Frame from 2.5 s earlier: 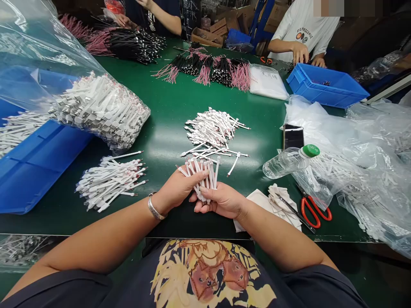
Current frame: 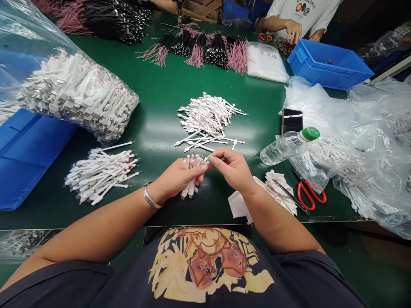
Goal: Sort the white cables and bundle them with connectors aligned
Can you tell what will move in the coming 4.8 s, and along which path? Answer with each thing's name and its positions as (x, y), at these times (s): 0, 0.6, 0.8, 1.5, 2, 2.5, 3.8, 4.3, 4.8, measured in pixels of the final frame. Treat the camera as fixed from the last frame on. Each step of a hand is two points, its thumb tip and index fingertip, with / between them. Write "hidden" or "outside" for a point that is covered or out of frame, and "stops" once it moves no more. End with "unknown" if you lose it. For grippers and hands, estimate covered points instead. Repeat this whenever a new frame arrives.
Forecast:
bundle of short white cables: (192, 174) (192, 173) (191, 174) (193, 170) (196, 167) (195, 168) (195, 163) stops
left hand: (208, 167)/(203, 178) (208, 164)/(202, 179) (208, 166)/(202, 180) (208, 165)/(201, 177) (210, 169)/(196, 179) (209, 171)/(212, 173) (208, 165)/(206, 172) stops
right hand: (211, 158)/(209, 160) (211, 159)/(213, 164) (211, 166)/(208, 168) (216, 159)/(210, 159) (212, 166)/(208, 168) (224, 153)/(218, 151) (213, 165)/(208, 168) (219, 157)/(212, 158) (215, 164)/(208, 166)

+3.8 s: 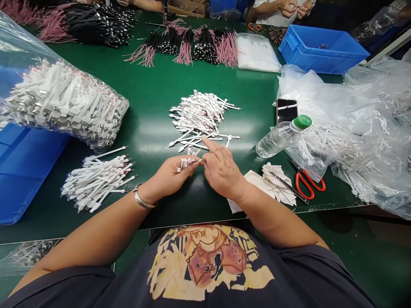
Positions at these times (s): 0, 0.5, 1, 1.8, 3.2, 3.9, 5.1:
bundle of short white cables: (187, 163) (188, 162) (189, 164) (188, 164) (181, 164) (171, 161) (182, 166)
left hand: (200, 164)/(200, 171) (200, 165)/(203, 169) (200, 166)/(202, 171) (198, 168)/(203, 170) (194, 163)/(200, 167) (186, 150)/(193, 151) (194, 161)/(190, 138)
right hand: (206, 163)/(201, 166) (210, 155)/(204, 156) (207, 162)/(201, 165) (211, 153)/(206, 152) (212, 150)/(214, 156) (181, 245)/(172, 218) (210, 144)/(208, 155)

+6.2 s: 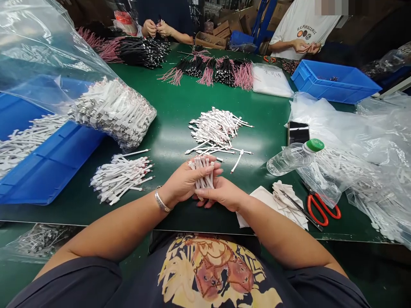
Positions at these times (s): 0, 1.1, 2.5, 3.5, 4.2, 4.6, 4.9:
bundle of short white cables: (204, 174) (205, 177) (196, 164) stops
left hand: (213, 167)/(213, 158) (216, 172)/(221, 167) (204, 155)/(205, 154) (205, 157)/(207, 156) (210, 158)/(210, 161) (206, 156)/(207, 157) (206, 157)/(207, 157)
right hand: (195, 191)/(196, 190) (199, 188)/(201, 195) (214, 166)/(216, 174) (222, 162)/(218, 176) (225, 156)/(221, 171) (218, 163)/(218, 172) (206, 179)/(212, 181)

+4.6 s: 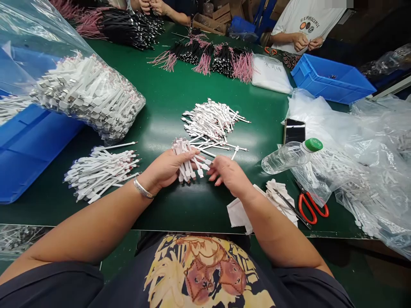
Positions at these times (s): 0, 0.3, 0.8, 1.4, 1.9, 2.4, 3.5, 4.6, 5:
left hand: (198, 153)/(199, 153) (198, 154)/(200, 154) (196, 154)/(200, 153) (193, 151)/(200, 148) (195, 153)/(203, 149) (192, 150)/(200, 145) (194, 152)/(203, 146) (197, 152)/(207, 146) (196, 152)/(208, 147)
right hand: (211, 160)/(211, 170) (198, 177)/(204, 179) (205, 166)/(210, 174) (204, 168)/(206, 175) (203, 168)/(203, 174) (200, 171)/(202, 177) (199, 176)/(202, 182) unknown

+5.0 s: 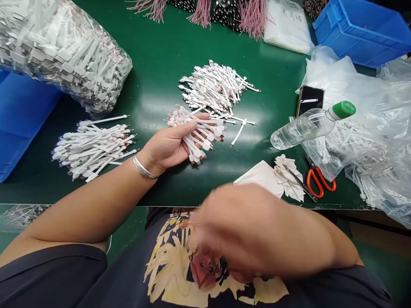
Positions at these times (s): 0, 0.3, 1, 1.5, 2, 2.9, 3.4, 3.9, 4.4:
bundle of short white cables: (196, 133) (196, 134) (192, 133) (193, 133) (193, 134) (196, 134) (197, 135) (198, 136) (218, 207)
left hand: (198, 122)/(212, 115) (197, 123)/(208, 115) (196, 122)/(205, 116) (195, 121)/(206, 117) (195, 122)/(205, 117) (194, 121)/(206, 119) (196, 122)/(208, 119) (200, 124)/(212, 121) (224, 222)/(240, 216)

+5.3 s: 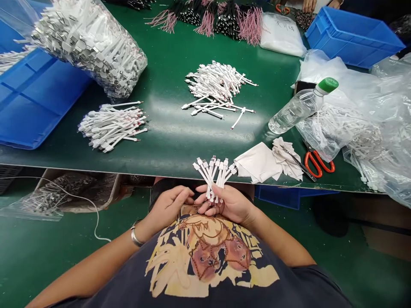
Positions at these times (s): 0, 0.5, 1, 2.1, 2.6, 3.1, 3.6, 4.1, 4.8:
bundle of short white cables: (214, 177) (212, 188) (208, 190) (206, 189) stops
left hand: (188, 192)/(192, 198) (213, 185)/(208, 213) (207, 185)/(216, 190) (215, 190)/(212, 192) (216, 191)/(214, 189) (217, 191)/(215, 184) (214, 188)/(206, 198) (210, 187)/(206, 199) (209, 188)/(204, 200)
right hand: (210, 185)/(198, 190) (206, 200)/(200, 212) (205, 200)/(196, 204) (201, 205)/(197, 209) (201, 211)/(195, 206) (200, 211)/(194, 208) (205, 207)/(195, 213) (203, 204)/(193, 207) (198, 204)/(194, 208)

